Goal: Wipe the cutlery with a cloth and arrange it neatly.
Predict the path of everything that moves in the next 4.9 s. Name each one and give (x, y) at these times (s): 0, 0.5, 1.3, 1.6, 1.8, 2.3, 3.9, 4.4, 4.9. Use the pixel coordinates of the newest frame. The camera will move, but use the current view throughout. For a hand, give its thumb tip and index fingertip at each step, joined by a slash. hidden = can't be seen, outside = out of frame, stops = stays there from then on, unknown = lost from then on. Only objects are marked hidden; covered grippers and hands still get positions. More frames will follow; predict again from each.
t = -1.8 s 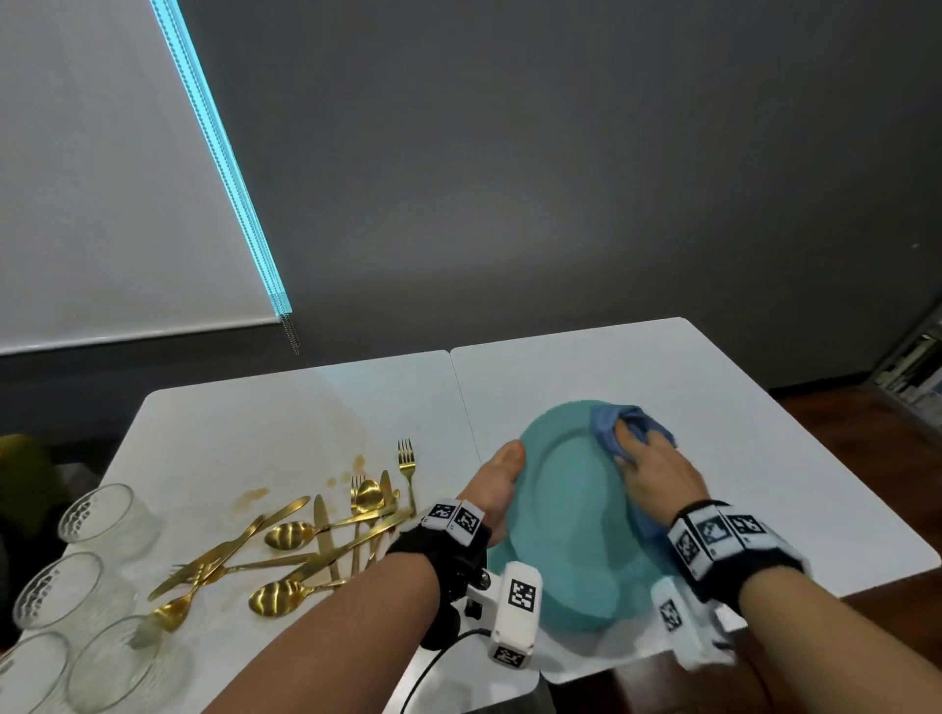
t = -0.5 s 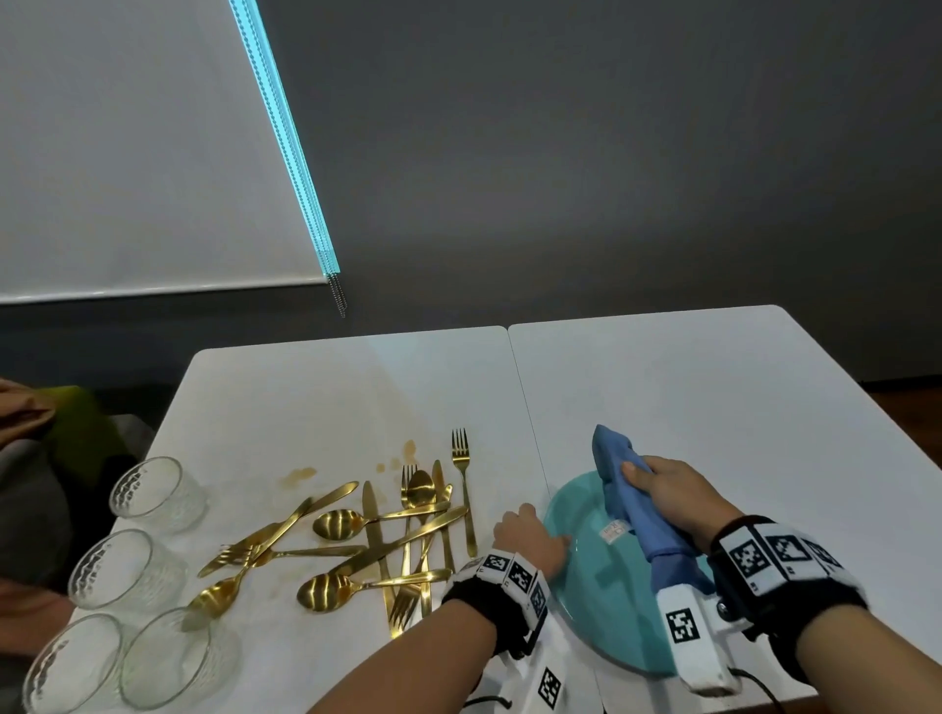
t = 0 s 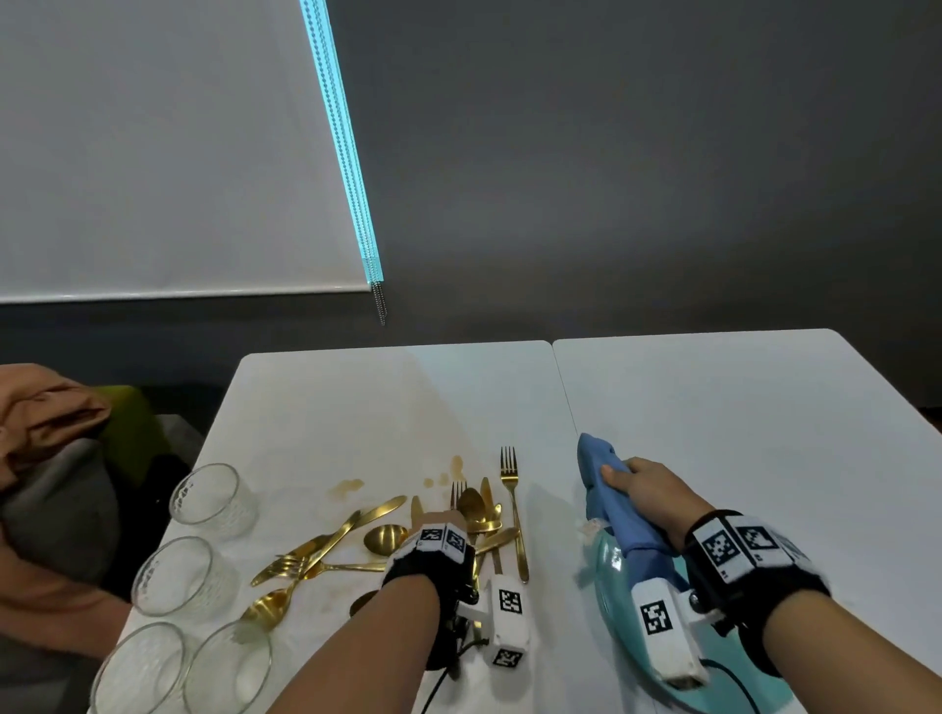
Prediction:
blue cloth: (618, 504) (597, 515) (523, 479) (516, 460) (504, 455) (560, 457) (532, 440) (596, 430) (535, 437)
small gold spoon: (397, 537) (396, 538) (451, 461) (490, 440) (500, 425) (503, 441) hidden (504, 443) (543, 400)
left hand: (460, 529)/(451, 525) (457, 556)/(442, 544) (452, 480)/(451, 489) (480, 453)/(483, 464) (479, 451)/(485, 454) (489, 453)/(492, 466) (494, 467)/(500, 469) (489, 448)/(493, 464) (506, 454)/(518, 453)
right hand: (599, 467)/(604, 486) (574, 493)/(584, 504) (522, 447)/(522, 475) (525, 413)/(514, 432) (498, 435)/(490, 434) (548, 392)/(566, 401) (532, 428)/(541, 429) (595, 401)/(608, 406) (540, 404)/(547, 413)

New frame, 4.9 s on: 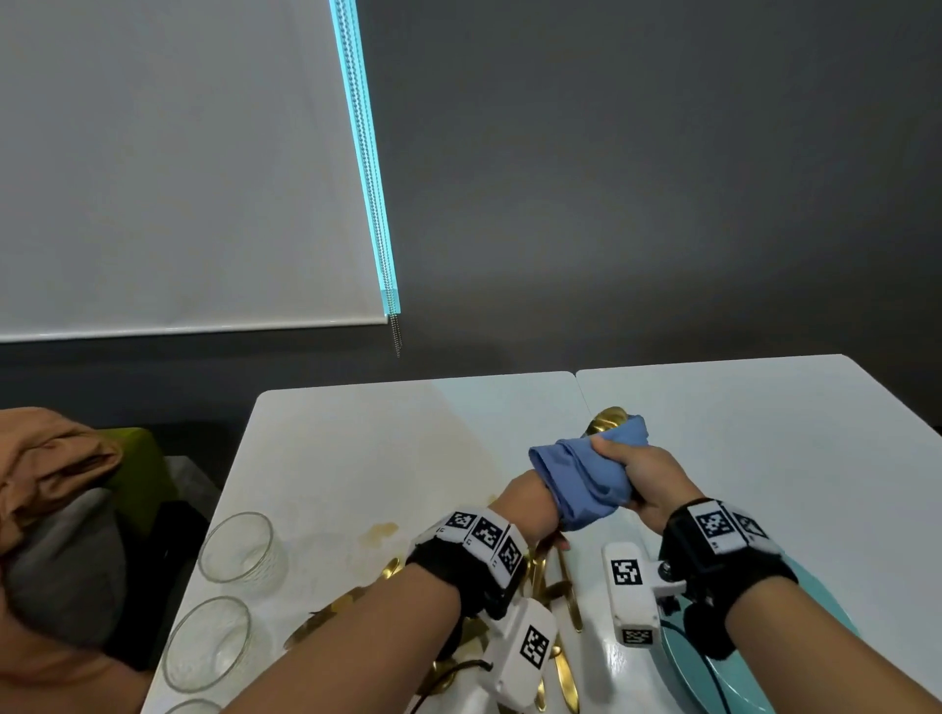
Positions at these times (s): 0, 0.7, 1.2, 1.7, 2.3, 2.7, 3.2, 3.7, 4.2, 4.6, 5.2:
blue cloth: (586, 474) (565, 470) (546, 495) (501, 472) (528, 484) (572, 485) (605, 504) (657, 566) (662, 589) (621, 585) (563, 592)
small gold spoon: (595, 436) (597, 407) (545, 415) (495, 420) (431, 422) (423, 427) (428, 438) stops
gold knife: (528, 578) (528, 578) (528, 578) (528, 578) (528, 578) (528, 578) (528, 578) (528, 578) (533, 593) (527, 496) (510, 464)
left hand: (563, 494)/(573, 492) (532, 493)/(536, 492) (503, 435)/(502, 440) (479, 424)/(484, 427) (430, 426)/(422, 424) (423, 426)/(418, 437) (458, 464)/(452, 459) (512, 609)/(510, 592) (510, 601)/(509, 602) (538, 494)/(529, 492) (531, 464)/(525, 468)
right hand: (592, 440)/(595, 449) (560, 440)/(560, 444) (527, 466)/(544, 465) (482, 457)/(499, 457) (508, 460)/(532, 460) (552, 463)/(571, 463) (586, 478)/(597, 477) (647, 516)/(653, 530) (653, 539)/(654, 551) (623, 524)/(624, 559) (529, 554)/(544, 562)

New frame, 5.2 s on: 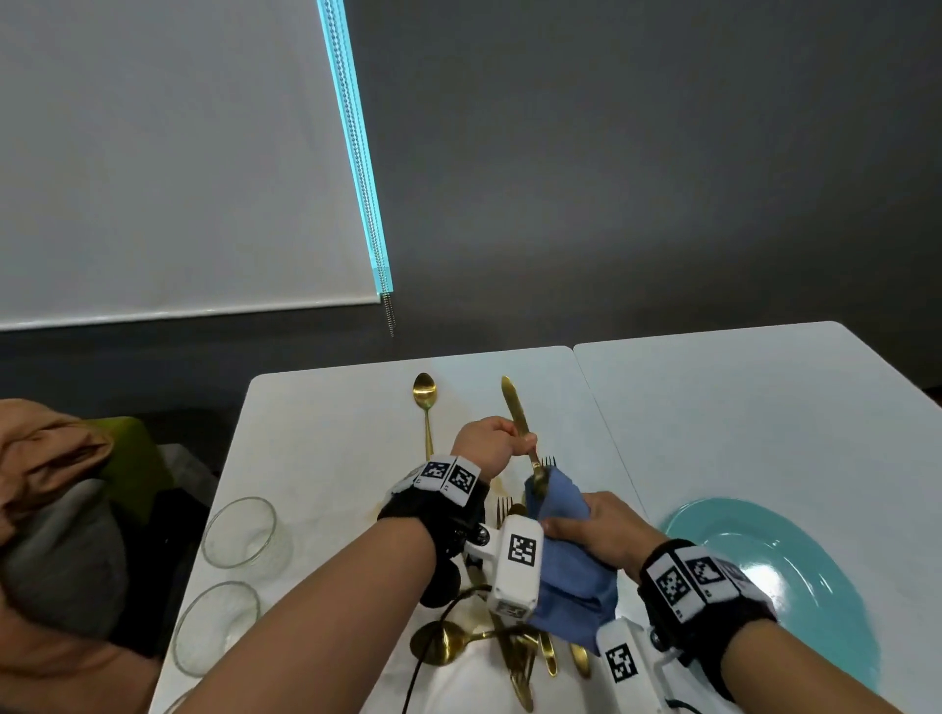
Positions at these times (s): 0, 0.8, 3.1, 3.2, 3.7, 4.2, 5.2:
blue cloth: (571, 562) (589, 522) (528, 438) (540, 456) (503, 471) (504, 482) (581, 461)
gold knife: (525, 437) (522, 425) (540, 344) (528, 355) (466, 377) (410, 366) (400, 405)
left hand: (535, 438)/(529, 443) (532, 420)/(521, 423) (486, 445)/(485, 442) (476, 431)/(475, 425) (479, 410)/(481, 414) (423, 374)/(422, 383) (400, 430)/(395, 439)
right hand: (536, 526)/(552, 534) (549, 492)/(572, 492) (518, 399)/(528, 422) (519, 414)/(531, 429) (467, 443)/(483, 451) (469, 458)/(490, 458) (552, 433)/(571, 441)

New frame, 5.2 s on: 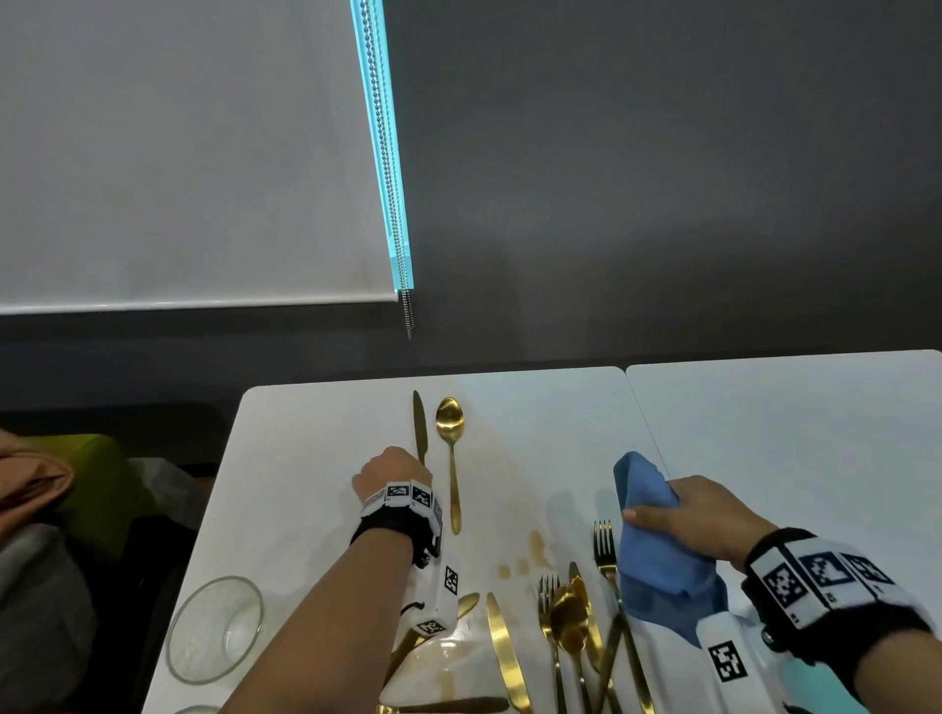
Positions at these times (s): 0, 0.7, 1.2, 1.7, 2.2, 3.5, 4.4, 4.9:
blue cloth: (659, 552) (723, 605) (784, 686) (844, 713) (834, 703) (655, 626) (680, 695) (655, 576)
large gold spoon: (575, 648) (575, 648) (575, 648) (590, 637) (583, 619) (622, 611) outside (566, 661)
left hand: (420, 470)/(414, 483) (465, 487)/(451, 486) (576, 652)/(566, 662) (576, 663)/(554, 647) (559, 594)/(559, 605) (575, 621)/(572, 607) (597, 710)/(579, 692) (530, 681)/(527, 652)
right hand: (620, 508)/(645, 521) (691, 549)/(717, 574) (745, 618)/(768, 641) (798, 641)/(822, 667) (790, 639)/(810, 661) (684, 545)/(653, 596) (639, 658)/(662, 641) (643, 538)/(663, 545)

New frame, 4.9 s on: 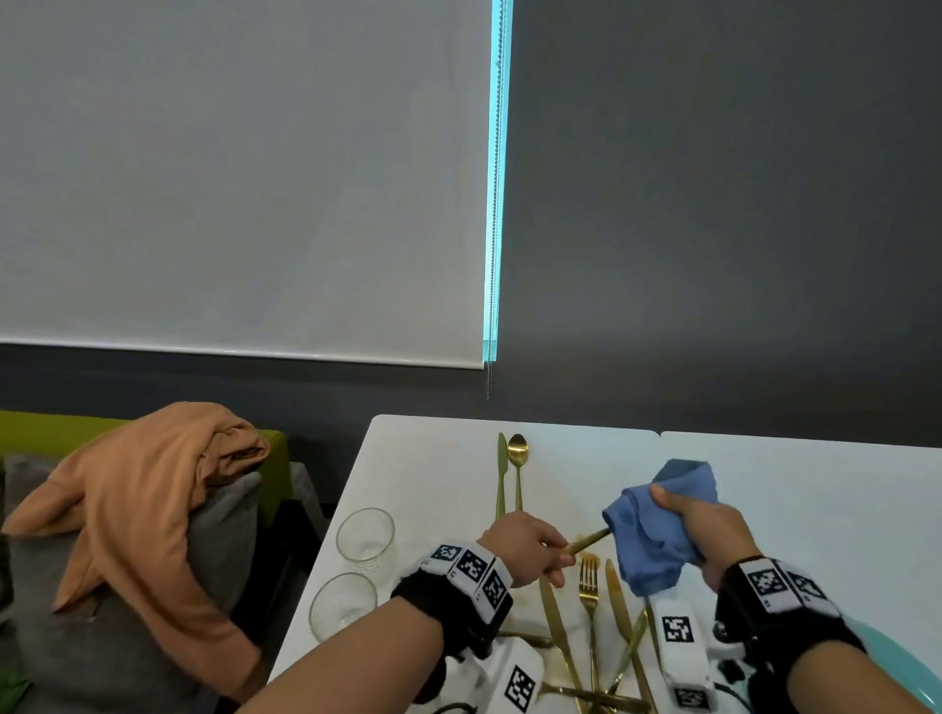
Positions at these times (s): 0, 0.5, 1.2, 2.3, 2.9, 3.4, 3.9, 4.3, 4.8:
blue cloth: (658, 526) (608, 536) (629, 532) (636, 526) (688, 548) (707, 577) (720, 601) (729, 607) (742, 616)
large gold spoon: (592, 539) (634, 488) (665, 472) (588, 448) (522, 471) (529, 470) (529, 480) stops
gold fork: (590, 618) (590, 618) (590, 618) (590, 618) (590, 618) (590, 618) (590, 618) (598, 635) (607, 580)
left hand: (570, 552)/(569, 550) (561, 552)/(568, 571) (597, 550)/(606, 559) (599, 457)/(593, 462) (533, 484)/(519, 491) (562, 499)/(550, 496) (594, 559)/(565, 565) (602, 653)/(573, 638) (600, 594)/(586, 595)
right hand: (647, 491)/(667, 513) (604, 506)/(608, 520) (627, 502)/(635, 513) (606, 505)/(625, 503) (664, 527)/(687, 527) (681, 547)/(708, 557) (692, 569)/(722, 580) (699, 572)/(727, 580) (712, 580)/(732, 591)

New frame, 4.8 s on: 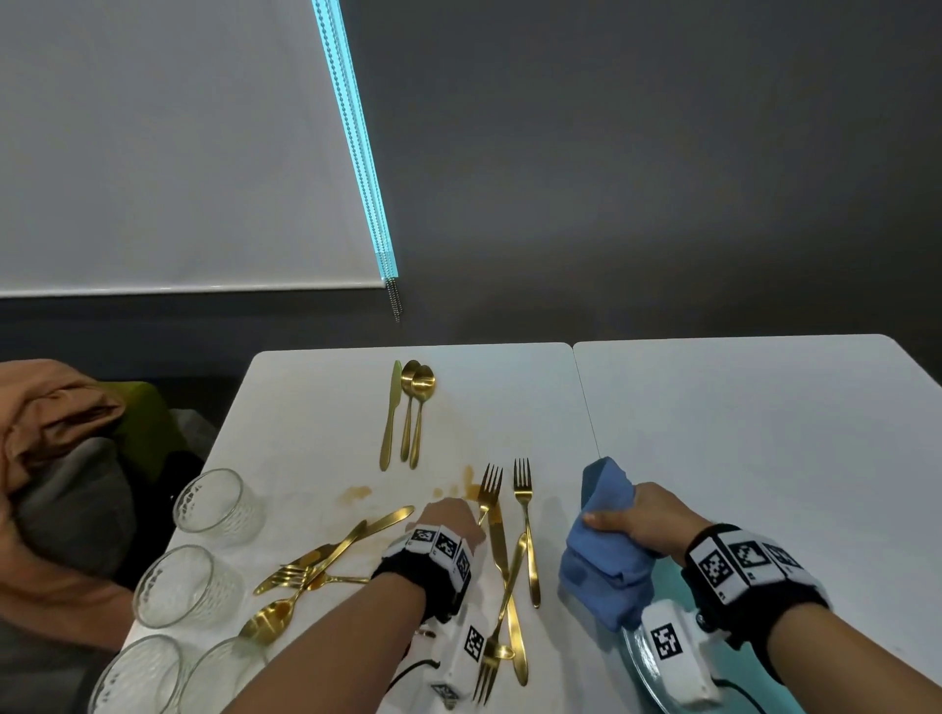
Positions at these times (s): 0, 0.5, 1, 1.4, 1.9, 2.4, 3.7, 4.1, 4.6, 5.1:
blue cloth: (606, 545) (552, 511) (538, 513) (550, 508) (484, 526) (503, 471) (502, 475) (477, 460) (524, 473) (574, 505)
gold fork: (481, 515) (471, 535) (455, 565) (419, 491) (476, 478) (532, 409) (489, 388) (451, 380) (423, 382) (421, 390)
left hand: (476, 529)/(466, 528) (505, 502)/(520, 500) (474, 525)/(484, 526) (416, 477)/(426, 481) (451, 497)/(469, 492) (453, 508)/(471, 508) (489, 405)/(491, 410) (445, 402)/(452, 400) (430, 400)/(428, 407) (437, 413)/(429, 414)
right hand: (577, 514)/(605, 517) (537, 466)/(537, 487) (510, 475)/(537, 474) (550, 454)/(547, 469) (469, 459)/(469, 485) (512, 398)/(510, 418) (486, 450)/(506, 453) (454, 443)/(469, 444) (517, 441)/(532, 452) (567, 468)/(581, 482)

